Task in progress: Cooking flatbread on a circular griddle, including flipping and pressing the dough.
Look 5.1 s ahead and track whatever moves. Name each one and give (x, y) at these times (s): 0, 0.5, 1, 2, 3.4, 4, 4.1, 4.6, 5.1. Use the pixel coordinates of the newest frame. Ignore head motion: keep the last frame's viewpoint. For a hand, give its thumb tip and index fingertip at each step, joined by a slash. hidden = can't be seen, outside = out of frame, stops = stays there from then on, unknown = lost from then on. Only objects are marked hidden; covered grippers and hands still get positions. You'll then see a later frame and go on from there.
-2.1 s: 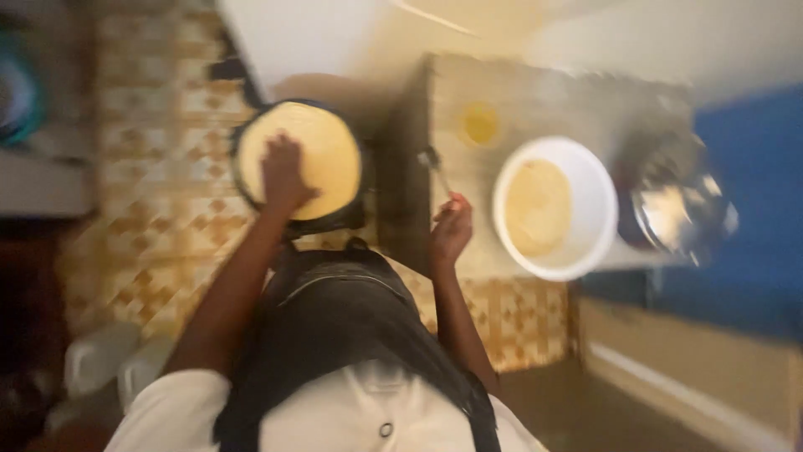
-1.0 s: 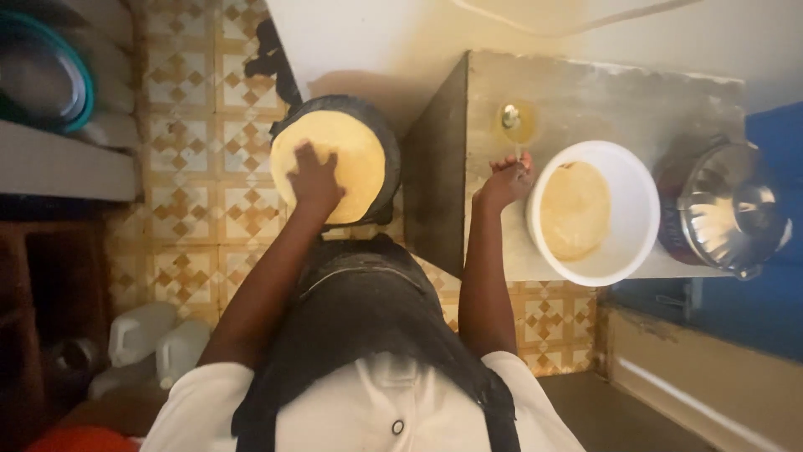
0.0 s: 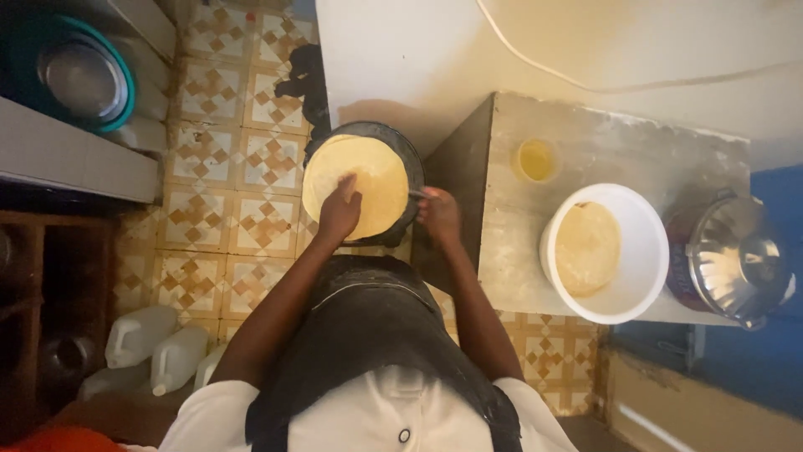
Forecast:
stack of round flatbreads: (355, 186) (350, 182) (375, 177) (363, 165) (356, 162) (367, 173) (368, 176) stops
metal spoon: (418, 193) (377, 193) (435, 205) (417, 217) hidden (444, 211) (452, 209) (592, 231) (589, 235)
left hand: (358, 193)/(354, 175) (333, 181)/(351, 183) (392, 207)/(382, 160) (379, 182)/(383, 153) (383, 200)/(377, 172) (359, 193)/(369, 166) (382, 198)/(369, 161) (370, 211)/(368, 167) (362, 205)/(368, 171)
right hand: (431, 191)/(424, 190) (378, 216)/(377, 211) (450, 212)/(439, 211) (445, 218)/(433, 216) (385, 201)/(381, 198) (464, 225)/(455, 224) (474, 228)/(463, 224) (600, 264)/(590, 256) (597, 257)/(590, 252)

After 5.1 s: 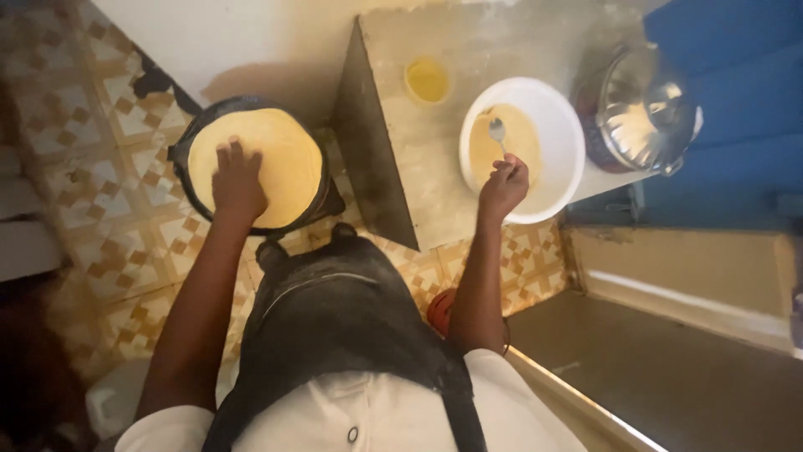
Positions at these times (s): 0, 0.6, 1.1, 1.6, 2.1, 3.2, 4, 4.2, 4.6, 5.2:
stack of round flatbreads: (255, 167) (226, 167) (233, 162) (231, 164) (230, 178) (232, 187) (230, 173) (229, 176) (229, 168) (229, 183)
metal spoon: (501, 142) (481, 151) stops
left hand: (264, 194)/(255, 155) (130, 278)/(122, 263) outside/(125, 442) (247, 425)/(251, 414) (305, 423)/(312, 413) (331, 418)/(345, 409) (323, 418)/(336, 408) (325, 423)/(327, 414) (329, 413)/(326, 404) (331, 421)/(335, 411)
right hand: (514, 162)/(507, 159) (226, 193)/(198, 161) (222, 163)/(227, 121) (228, 164)/(218, 125) (220, 189)/(197, 156) (225, 196)/(191, 173) (220, 178)/(195, 147) (218, 178)/(195, 146) (213, 164)/(203, 127) (220, 193)/(196, 160)

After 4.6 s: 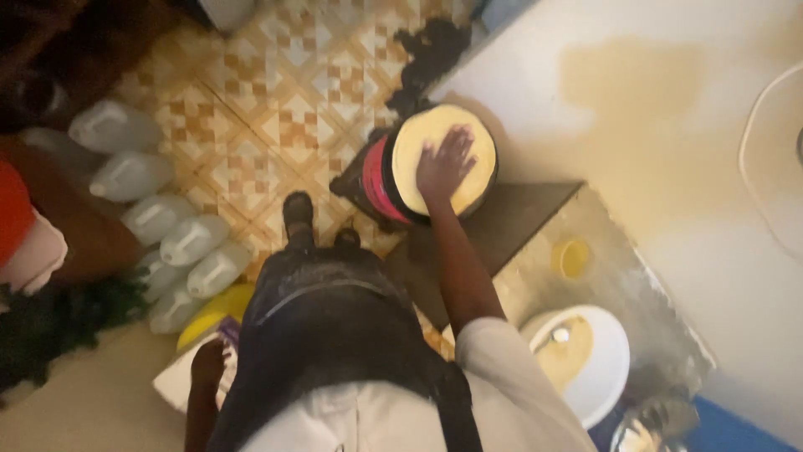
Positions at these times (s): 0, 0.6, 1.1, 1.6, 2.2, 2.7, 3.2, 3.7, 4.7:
stack of round flatbreads: (443, 161) (439, 170) (437, 165) (444, 169) (445, 154) (464, 165) (455, 171) (457, 166) (450, 151)
metal spoon: (552, 339) (552, 339) (552, 339) (552, 339) (552, 339) (552, 339) (544, 343) (503, 239) (430, 201)
left hand: (223, 346)/(228, 337) (220, 354)/(228, 350) (223, 349)/(235, 350) (225, 350)/(237, 350) (232, 278)/(233, 282) (398, 161)/(403, 162) (443, 196)/(466, 169) (442, 192)/(461, 156) (442, 146)/(442, 150)
right hand: (428, 144)/(458, 127) (415, 162)/(433, 134) (427, 141)/(464, 136) (410, 157)/(424, 128) (424, 133)/(453, 117) (504, 320)/(512, 317) (525, 352)/(521, 358) (503, 258)/(494, 257) (424, 212)/(430, 211)

